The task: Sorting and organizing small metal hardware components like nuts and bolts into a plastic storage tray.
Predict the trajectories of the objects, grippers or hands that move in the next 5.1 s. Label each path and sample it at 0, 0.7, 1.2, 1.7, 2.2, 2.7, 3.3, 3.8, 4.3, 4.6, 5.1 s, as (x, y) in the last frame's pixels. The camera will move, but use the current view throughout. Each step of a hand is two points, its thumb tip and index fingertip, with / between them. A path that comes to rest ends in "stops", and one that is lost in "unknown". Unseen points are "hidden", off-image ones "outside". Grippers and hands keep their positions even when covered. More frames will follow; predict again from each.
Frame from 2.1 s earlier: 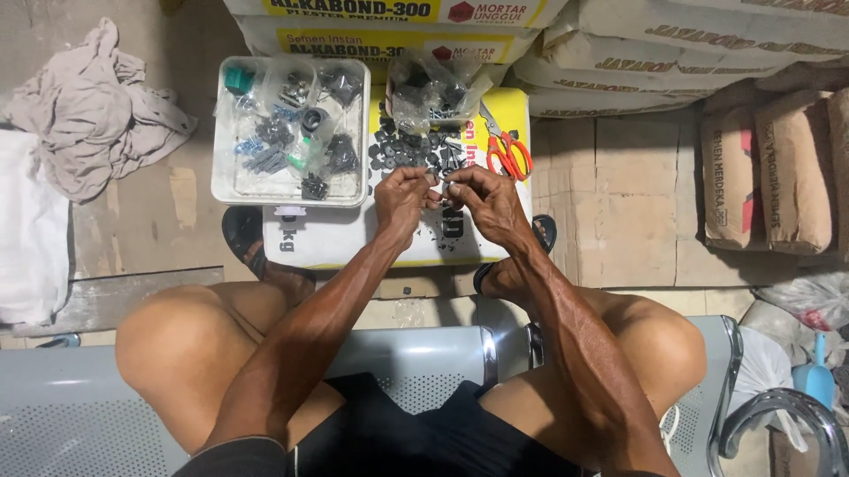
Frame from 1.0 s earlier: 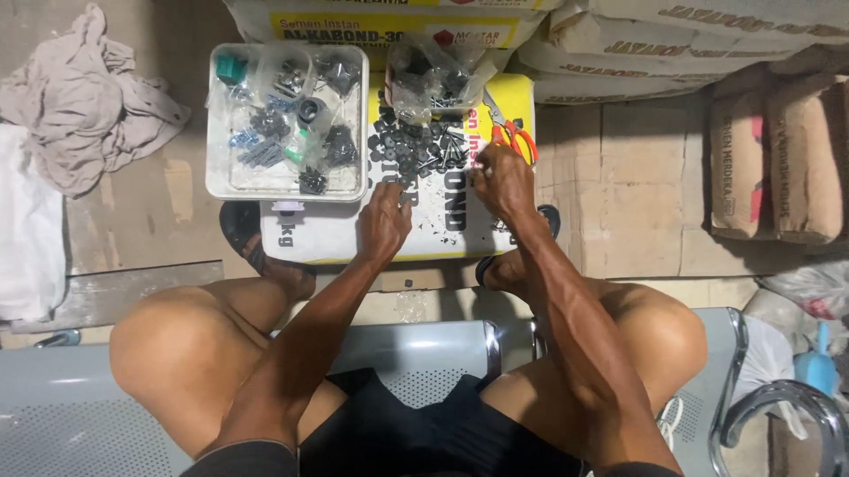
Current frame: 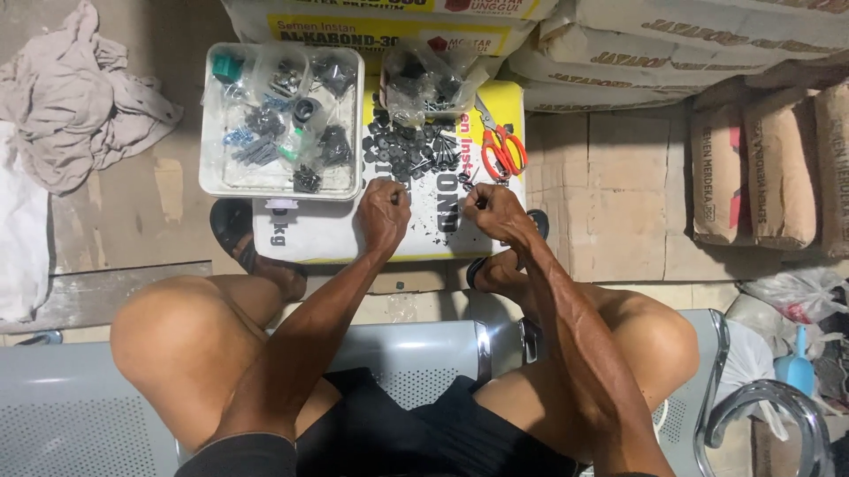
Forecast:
small metal rivet: (395, 197) (437, 180) (435, 175) (435, 177) (436, 166) hidden hidden hidden hidden hidden hidden
left hand: (401, 194)/(406, 193) (430, 171)/(432, 165) (424, 158)/(425, 162) (428, 167)/(426, 164) (434, 167)/(439, 163) (395, 206)/(395, 199) (414, 201)/(410, 204) (425, 183)/(423, 179) (421, 176)/(417, 169) (424, 181)/(421, 175) (427, 198)/(428, 185)
right hand: (467, 209)/(469, 211) (448, 188)/(447, 174) (449, 179)/(443, 169) (445, 182)/(439, 174) (440, 174)/(445, 163) (447, 172)/(455, 160) (493, 212)/(488, 201) (462, 182)/(452, 176) (444, 190)/(437, 179) (444, 191)/(435, 183) (448, 183)/(448, 182)

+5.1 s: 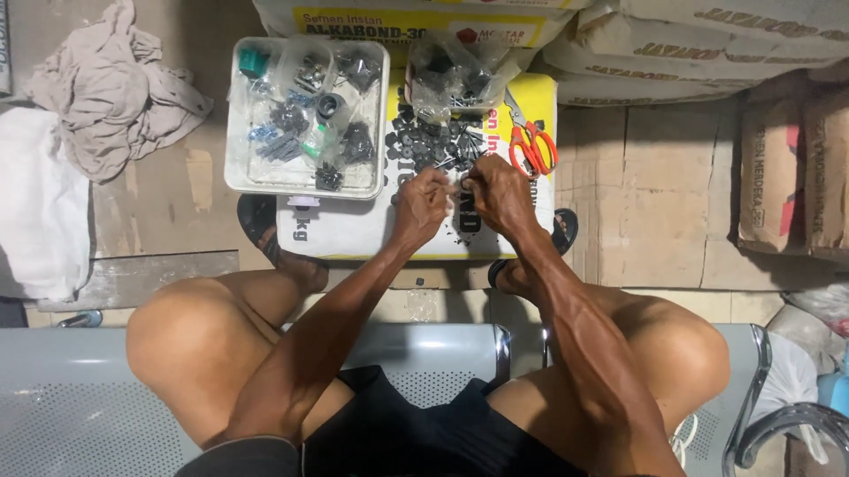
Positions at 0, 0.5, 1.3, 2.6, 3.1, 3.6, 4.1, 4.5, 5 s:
small metal rivet: hidden hidden hidden (460, 194) (482, 167) hidden hidden hidden hidden
left hand: (449, 197)/(450, 182) (421, 193)/(420, 185) (424, 176)/(430, 172) (454, 193)/(460, 191) (469, 172)/(479, 166) (420, 204)/(419, 200) (427, 183)/(424, 173) (433, 185)/(441, 183) (443, 170)/(443, 165)
right hand: (472, 181)/(472, 179) (498, 176)/(502, 168) (535, 222)/(544, 217) (464, 197)/(463, 194) (476, 177)/(484, 168) (509, 185)/(518, 179) (512, 241)/(516, 229) (508, 210)/(514, 205) (466, 192)/(463, 185)

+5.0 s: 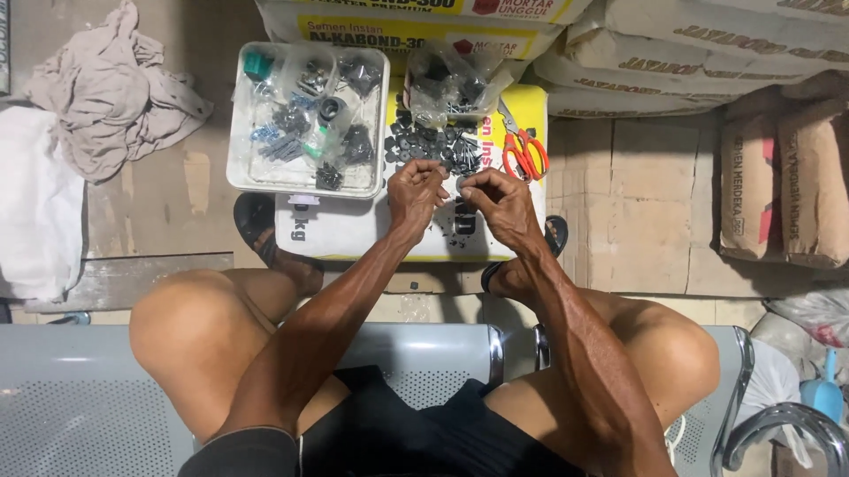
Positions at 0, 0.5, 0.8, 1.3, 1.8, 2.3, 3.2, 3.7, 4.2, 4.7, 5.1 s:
small metal rivet: (447, 174) (452, 180) (455, 180) (474, 166) hidden hidden hidden hidden hidden hidden hidden
left hand: (440, 170)/(440, 166) (445, 173)/(445, 168) (448, 179)/(453, 173) (464, 168)/(470, 164) (416, 206)/(417, 197) (426, 188)/(425, 186) (438, 153)/(444, 152) (441, 161)/(446, 158) (443, 149)/(452, 150) (459, 163)/(469, 162) (441, 191)/(429, 174)
right hand: (462, 190)/(459, 183) (463, 188)/(460, 186) (476, 177)/(479, 164) (472, 171)/(475, 157) (500, 186)/(503, 177) (508, 218)/(511, 218) (473, 180)/(466, 179) (466, 179)/(461, 185) (455, 169)/(463, 140) (458, 177)/(471, 161) (444, 187)/(444, 179)

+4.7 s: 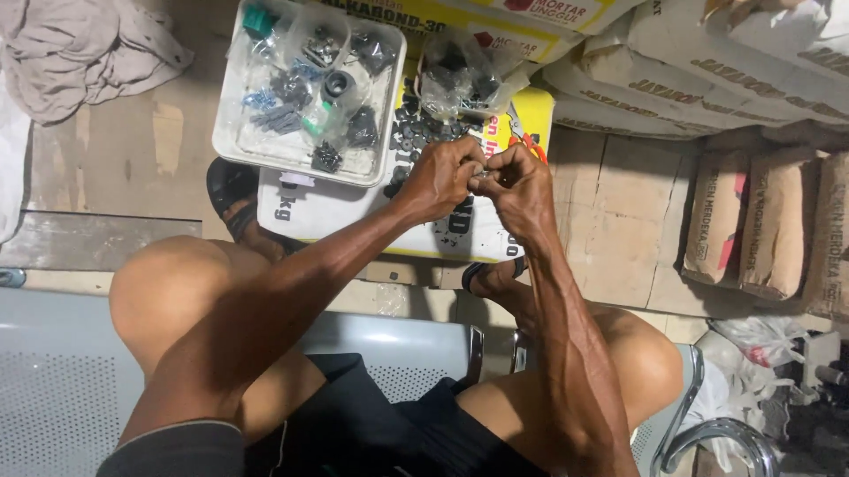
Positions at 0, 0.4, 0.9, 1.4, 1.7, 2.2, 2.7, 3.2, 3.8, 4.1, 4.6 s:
small metal rivet: hidden hidden hidden (427, 185) (429, 182) (483, 163) (484, 148) (486, 151) (491, 164) (500, 172) hidden
left hand: (475, 165)/(485, 166) (449, 190)/(437, 170) (426, 185)/(430, 173) (425, 189)/(425, 180) (435, 180)/(438, 177) (474, 157)/(480, 162) (479, 145)/(478, 150) (483, 148)/(481, 151) (478, 158)/(479, 161) (493, 168)/(497, 167) (454, 163)/(459, 160)
right hand: (473, 180)/(489, 165) (450, 185)/(451, 177) (503, 180)/(500, 172) (510, 187)/(507, 185) (516, 179)/(512, 175) (491, 157)/(493, 151) (499, 158)/(493, 138) (485, 158)/(492, 149) (492, 172)/(495, 165) (500, 179)/(506, 175) (506, 215)/(508, 211)

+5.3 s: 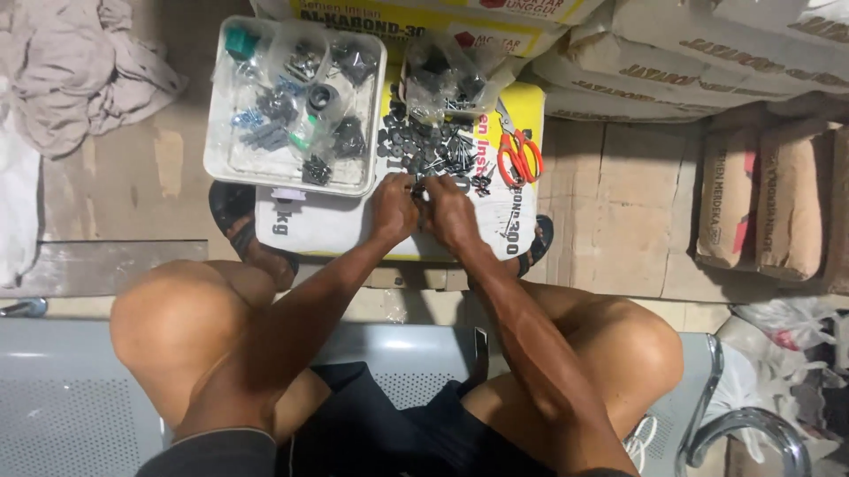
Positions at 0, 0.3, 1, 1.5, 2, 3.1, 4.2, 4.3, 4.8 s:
left hand: (408, 189)/(414, 187) (411, 186)/(411, 183) (449, 184)/(454, 185) (443, 188)/(452, 188) (458, 180)/(461, 178) (437, 181)/(440, 183) (456, 186)/(463, 189) (455, 172)/(461, 157) (458, 181)/(461, 185)
right hand: (421, 205)/(420, 187) (425, 201)/(427, 192) (474, 186)/(472, 178) (463, 191)/(458, 184) (467, 203)/(468, 191) (486, 199)/(493, 198) (475, 194)/(473, 186) (468, 189)/(469, 183) (465, 202)/(469, 197)

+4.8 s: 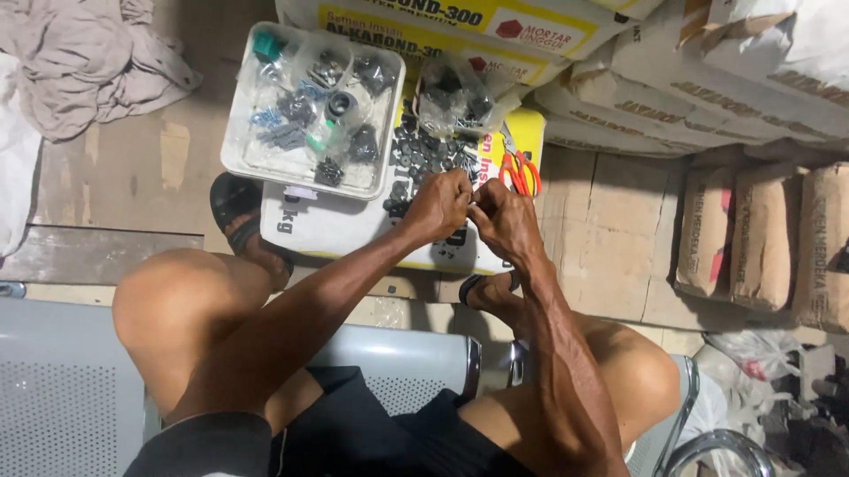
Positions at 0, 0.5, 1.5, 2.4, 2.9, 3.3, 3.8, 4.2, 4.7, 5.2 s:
small metal rivet: (472, 200) (496, 223) hidden hidden hidden hidden hidden hidden hidden hidden
small metal rivet: hidden hidden hidden hidden hidden hidden hidden (465, 188) (481, 174) (487, 169)
left hand: (465, 190)/(468, 195) (444, 194)/(450, 190) (446, 203)/(443, 209) (459, 184)/(461, 186) (442, 183)/(442, 187) (449, 177)/(456, 174) (440, 193)/(442, 198) (461, 187)/(462, 184) (472, 174)/(480, 177) (487, 170)/(484, 164)
right hand: (471, 210)/(475, 206) (489, 230)/(489, 226) (492, 204)/(488, 203) (468, 191)/(464, 179) (469, 208)/(477, 207) (452, 224)/(450, 224) (482, 208)/(490, 210) (488, 187)/(492, 179) (496, 182)/(496, 178) (480, 179)/(487, 172)

